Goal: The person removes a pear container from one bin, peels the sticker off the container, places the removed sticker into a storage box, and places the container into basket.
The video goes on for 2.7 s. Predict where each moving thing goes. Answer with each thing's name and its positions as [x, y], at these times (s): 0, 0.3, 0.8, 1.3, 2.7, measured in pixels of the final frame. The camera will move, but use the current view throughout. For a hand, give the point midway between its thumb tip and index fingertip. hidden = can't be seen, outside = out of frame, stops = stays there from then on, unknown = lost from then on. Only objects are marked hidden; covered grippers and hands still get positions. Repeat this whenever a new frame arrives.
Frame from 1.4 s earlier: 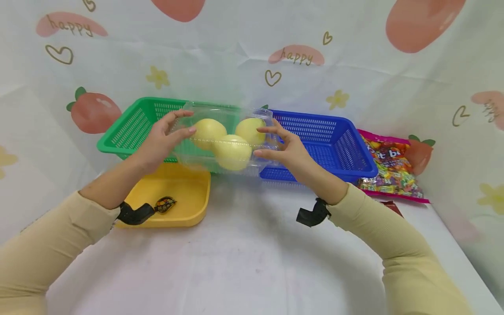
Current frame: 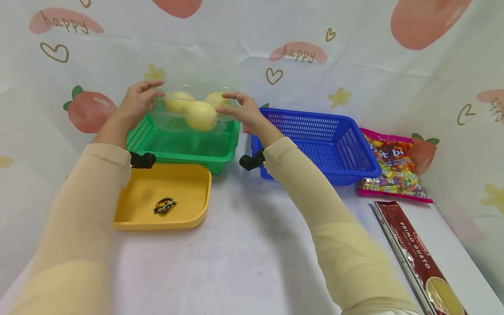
clear plastic container of pears: [194, 108] [190, 116] [189, 130] [186, 134] hidden
left hand: [161, 83] [156, 85] [158, 103] [152, 107] unknown
right hand: [215, 100] [212, 106] [213, 117] [210, 121] unknown

